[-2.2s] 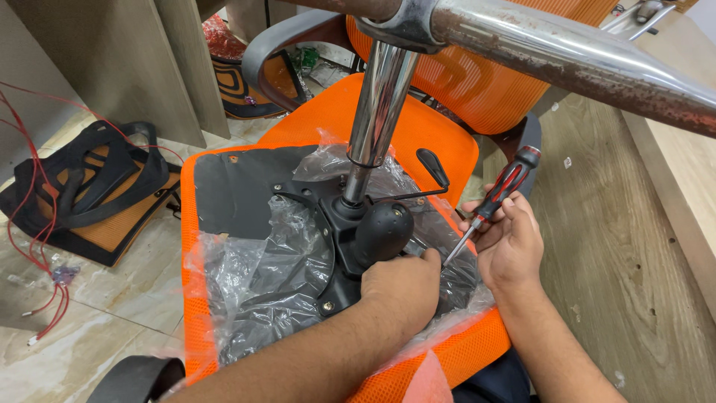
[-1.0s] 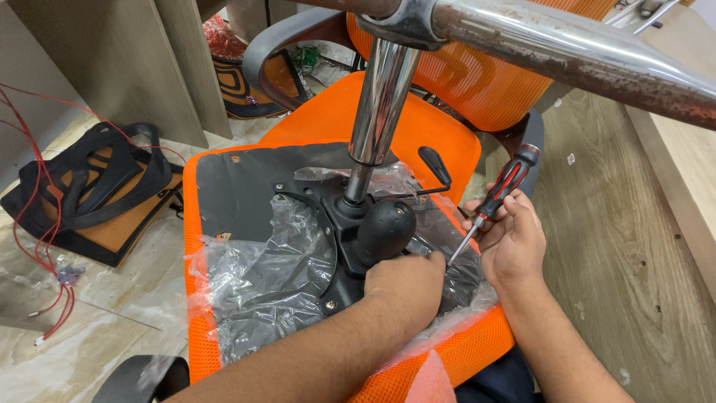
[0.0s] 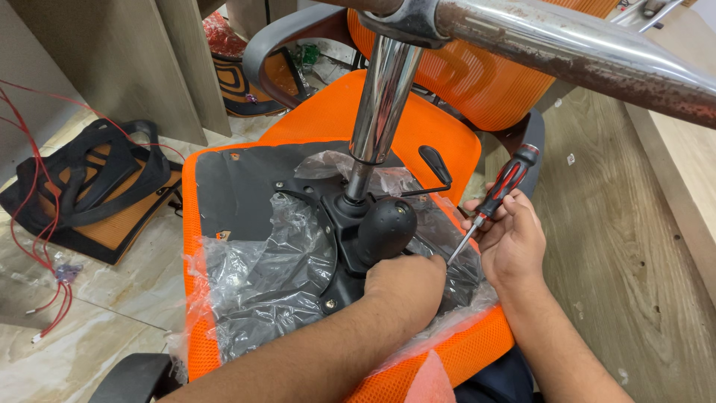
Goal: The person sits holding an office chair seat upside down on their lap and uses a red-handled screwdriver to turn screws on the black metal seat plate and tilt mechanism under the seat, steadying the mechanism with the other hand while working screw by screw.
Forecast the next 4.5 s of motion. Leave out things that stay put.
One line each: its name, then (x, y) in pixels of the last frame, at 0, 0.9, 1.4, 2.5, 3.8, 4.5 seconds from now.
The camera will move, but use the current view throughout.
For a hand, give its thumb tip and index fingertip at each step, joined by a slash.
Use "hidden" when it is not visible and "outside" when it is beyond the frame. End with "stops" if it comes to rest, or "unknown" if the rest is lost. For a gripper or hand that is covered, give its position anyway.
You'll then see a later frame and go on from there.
left hand: (420, 295)/(425, 275) (434, 289)/(438, 263) (431, 287)/(434, 266) (432, 289)/(436, 266) (426, 293)/(436, 263) (430, 284)/(432, 262)

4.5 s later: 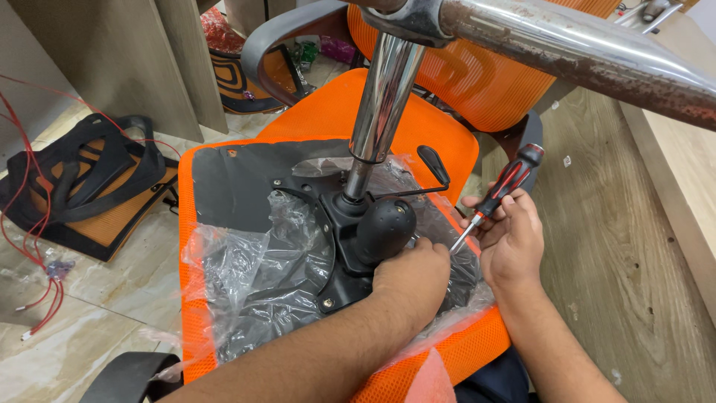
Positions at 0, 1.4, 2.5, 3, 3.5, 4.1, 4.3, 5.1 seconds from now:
red and black screwdriver: (493, 199) (487, 197) (482, 197) (482, 198) (474, 193) (476, 194) stops
left hand: (428, 284)/(429, 262) (431, 276)/(441, 222) (427, 284)/(439, 226) (428, 283)/(438, 223) stops
right hand: (510, 200)/(495, 189) (492, 201)/(495, 189) (474, 211)/(486, 186) (459, 209)/(484, 188) (463, 210)/(479, 185) (467, 209)/(480, 185) (458, 210)/(479, 186) (465, 209)/(474, 188)

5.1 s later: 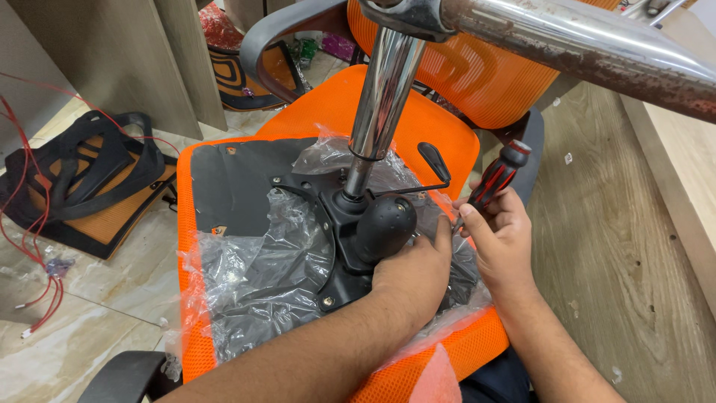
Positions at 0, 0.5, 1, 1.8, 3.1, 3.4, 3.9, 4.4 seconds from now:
left hand: (426, 278)/(437, 219) (431, 279)/(441, 219) (429, 277)/(441, 216) (431, 280)/(443, 216) (428, 280)/(435, 215) (430, 282)/(433, 229) (418, 296)/(424, 267) (414, 302)/(413, 287)
right hand: (466, 209)/(475, 188) (479, 208)/(473, 183) (470, 207)/(480, 175) (485, 212)/(489, 171) (462, 209)/(476, 180) (463, 205)/(488, 180) (464, 208)/(476, 178) (460, 212)/(473, 187)

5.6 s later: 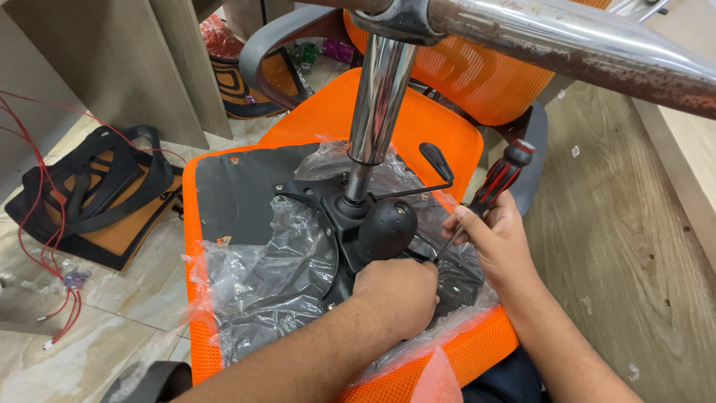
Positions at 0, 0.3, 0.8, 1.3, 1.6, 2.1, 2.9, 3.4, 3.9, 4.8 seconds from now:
left hand: (434, 302)/(421, 286) (434, 303)/(419, 284) (435, 306)/(417, 291) (434, 304)/(417, 276) (435, 305)/(419, 278) (434, 304)/(418, 268) (433, 297)/(414, 269) (434, 300)/(418, 269) (435, 301)/(418, 271) (433, 302)/(416, 274)
right hand: (461, 209)/(469, 194) (479, 207)/(471, 188) (485, 205)/(477, 186) (479, 199)/(474, 184) (473, 205)/(473, 181) (480, 203)/(474, 186) (478, 202)/(472, 185) (464, 206)/(485, 191) (467, 206)/(484, 190) (482, 205)/(474, 185)

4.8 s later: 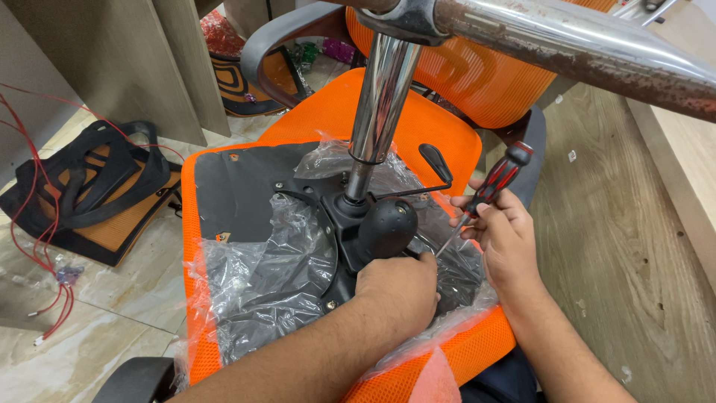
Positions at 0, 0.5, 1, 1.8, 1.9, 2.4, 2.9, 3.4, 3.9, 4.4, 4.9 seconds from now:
right hand: (484, 206)/(475, 186) (484, 203)/(474, 185) (479, 199)/(474, 194) (491, 202)/(477, 184) (480, 200)/(473, 192) (505, 209)/(477, 188) (504, 207)/(474, 187) (494, 212)/(475, 186) (479, 201)/(475, 195) (474, 198)/(471, 202) (465, 207)/(469, 203)

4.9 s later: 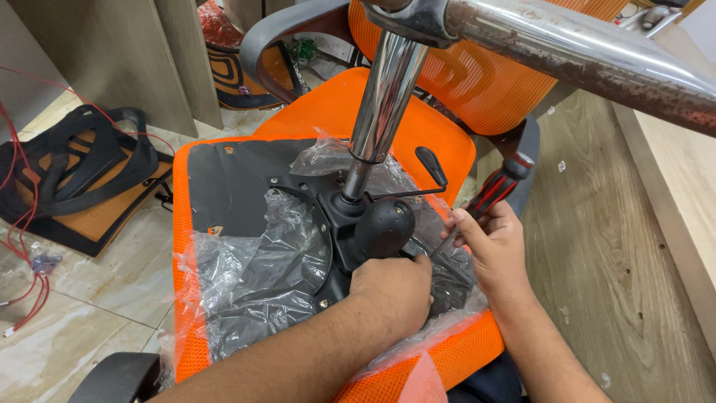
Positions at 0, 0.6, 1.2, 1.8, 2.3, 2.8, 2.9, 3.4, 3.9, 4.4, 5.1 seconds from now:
right hand: (459, 212)/(463, 208) (459, 212)/(463, 208) (459, 215)/(465, 210) (460, 213)/(466, 207) (466, 211)/(460, 206) (477, 212)/(459, 206) (472, 213)/(456, 205) (476, 212)/(457, 202) (473, 205)/(464, 207) (463, 209)/(464, 214) (462, 211)/(460, 212)

